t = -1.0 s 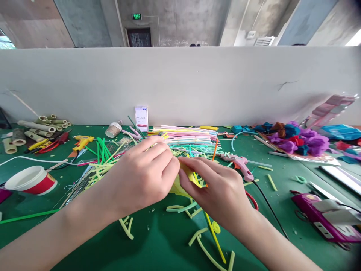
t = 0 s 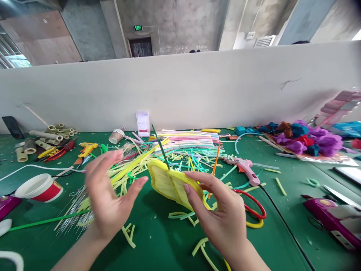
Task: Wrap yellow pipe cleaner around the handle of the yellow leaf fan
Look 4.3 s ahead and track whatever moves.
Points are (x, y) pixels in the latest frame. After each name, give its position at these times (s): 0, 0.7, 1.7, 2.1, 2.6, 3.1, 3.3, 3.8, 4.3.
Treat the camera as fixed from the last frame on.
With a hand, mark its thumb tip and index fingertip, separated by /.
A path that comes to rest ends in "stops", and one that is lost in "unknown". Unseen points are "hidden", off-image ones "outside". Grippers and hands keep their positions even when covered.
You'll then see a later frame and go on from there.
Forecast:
yellow leaf fan with green handle: (174, 184) (170, 180) (170, 171) (170, 171) (169, 171) (161, 164) (157, 164) (160, 159) (166, 162)
left hand: (147, 176)/(115, 147) (165, 180)/(166, 174) (159, 180)/(162, 172) (156, 181)/(160, 172) (157, 180)/(161, 172) (150, 179)/(157, 171) (148, 184)/(159, 176) (139, 164)/(149, 159) (153, 174)/(151, 158)
right hand: (188, 186)/(185, 177) (186, 181)/(190, 159) (188, 194)/(179, 181) (181, 199)/(172, 187) (182, 195)/(177, 178) (188, 189)/(182, 183) (190, 172)/(175, 171) (187, 178)/(184, 162) (186, 175)/(186, 177)

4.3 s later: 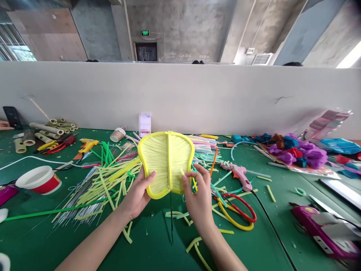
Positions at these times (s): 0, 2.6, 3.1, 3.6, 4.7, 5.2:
yellow leaf fan with green handle: (168, 163) (109, 143) (99, 143) (101, 144) (111, 143) (155, 168)
pale yellow pipe cleaner with bent tip: hidden hidden (148, 118) (154, 139) (175, 138) (175, 188)
left hand: (155, 172)/(153, 157) (78, 154)/(91, 144) (77, 156)/(85, 148) (77, 157)/(86, 149) (97, 155)/(96, 149) (148, 182)/(148, 169)

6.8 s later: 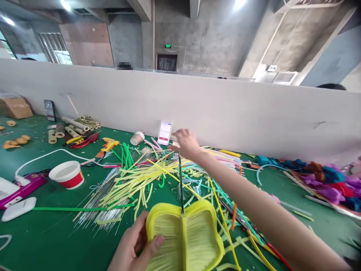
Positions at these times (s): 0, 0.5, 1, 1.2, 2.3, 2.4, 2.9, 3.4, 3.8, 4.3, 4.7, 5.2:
yellow leaf fan with green handle: (184, 239) (177, 232) (183, 222) (185, 220) (187, 222) (187, 223) (188, 225) (187, 226) (189, 225) (192, 223) (194, 224) (190, 232)
long bright yellow pipe cleaner: hidden (205, 140) (216, 255) outside (301, 270) outside outside outside outside outside outside outside
left hand: (163, 228)/(160, 216) (169, 210)/(162, 202) (179, 212)/(170, 207) (182, 209)/(177, 197) (185, 205)/(184, 194) (185, 206)/(184, 194) (185, 207)/(186, 197) (185, 207)/(186, 195) (191, 197)/(188, 191) (193, 193)/(190, 190) (193, 192)/(192, 193) (188, 193)/(190, 197)
right hand: (171, 148)/(172, 139) (200, 109)/(186, 122) (205, 248)/(201, 228) (230, 249)/(215, 224) (210, 215)/(210, 212) (204, 221)/(207, 218) (198, 233)/(192, 219) (194, 234)/(193, 222) (195, 226)/(191, 217) (196, 223)/(193, 219) (197, 222)/(193, 218) (199, 218)/(196, 215)

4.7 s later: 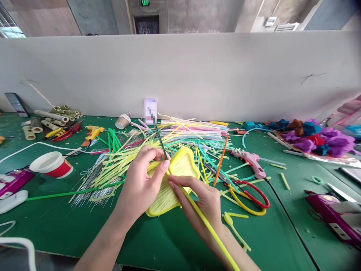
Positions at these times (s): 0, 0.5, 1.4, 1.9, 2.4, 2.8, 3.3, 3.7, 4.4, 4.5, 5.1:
yellow leaf fan with green handle: (169, 185) (166, 192) (167, 193) (167, 194) (169, 197) (173, 195) (175, 193) (179, 193) (184, 164) stops
long bright yellow pipe cleaner: (205, 222) (216, 214) (257, 202) (262, 189) (226, 100) (200, 75) (185, 124) (195, 137) (211, 144) (211, 144) (248, 147)
left hand: (168, 159)/(168, 161) (164, 160)/(167, 164) (165, 163)/(168, 168) (165, 163)/(167, 168) (164, 168)/(168, 171) (164, 171)/(171, 175) (168, 170)/(175, 175) (175, 179)/(181, 177) (172, 150)/(173, 137) (171, 153)/(167, 142) (185, 162)/(181, 160)
right hand: (173, 184)/(169, 181) (176, 181)/(174, 179) (184, 177)/(181, 182) (181, 178)/(178, 180) (176, 162)/(179, 169) (171, 154)/(176, 156) (168, 156)/(176, 159) (180, 163)/(185, 165) (190, 151)/(190, 154) (189, 150)/(189, 153) (192, 157)/(194, 158)

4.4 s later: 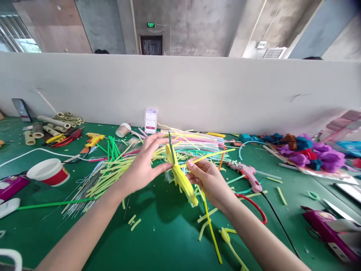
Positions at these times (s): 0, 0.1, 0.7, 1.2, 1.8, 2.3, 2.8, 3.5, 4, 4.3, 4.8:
yellow leaf fan with green handle: (180, 176) (179, 177) (180, 179) (189, 180) (196, 183) (207, 208) (169, 216) (173, 208) (176, 209) (177, 206) (174, 208)
long bright yellow pipe cleaner: (206, 157) (207, 157) (239, 162) (267, 152) (229, 103) (207, 152) (228, 177) (246, 159) (251, 158) (253, 223) (230, 237)
left hand: (170, 161)/(172, 149) (169, 165)/(166, 154) (182, 174)/(178, 171) (191, 174)/(190, 175) (196, 181)/(197, 183) (190, 201)/(183, 193) (153, 204)/(160, 185) (175, 188)/(173, 188) (178, 187)/(176, 183) (178, 184)/(179, 182) (177, 181)/(178, 180)
right hand: (187, 163)/(187, 166) (186, 162)/(186, 165) (188, 170)/(190, 170) (202, 166)/(203, 170) (197, 165)/(203, 169) (186, 185)/(190, 188) (176, 182)/(178, 186) (184, 177)/(185, 186) (189, 183)/(192, 189) (191, 191)/(188, 197) (191, 195)/(187, 199)

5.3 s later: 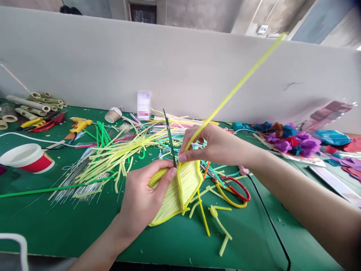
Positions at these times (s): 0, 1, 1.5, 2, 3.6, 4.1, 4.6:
yellow leaf fan with green handle: (177, 190) (182, 188) (174, 188) (156, 182) (148, 201) (108, 194) (141, 196)
long bright yellow pipe cleaner: (227, 99) (199, 123) (231, 152) (252, 154) (186, 136) (212, 144) (249, 151)
left hand: (174, 169)/(175, 169) (183, 175)/(184, 170) (169, 184)/(159, 151) (160, 181)/(161, 169) (153, 169)/(167, 155) unknown
right hand: (178, 157)/(182, 158) (179, 158)/(185, 161) (179, 160)/(180, 164) (173, 164)/(173, 168) (152, 161)/(156, 162) (160, 151)/(164, 156) (174, 152)/(176, 153)

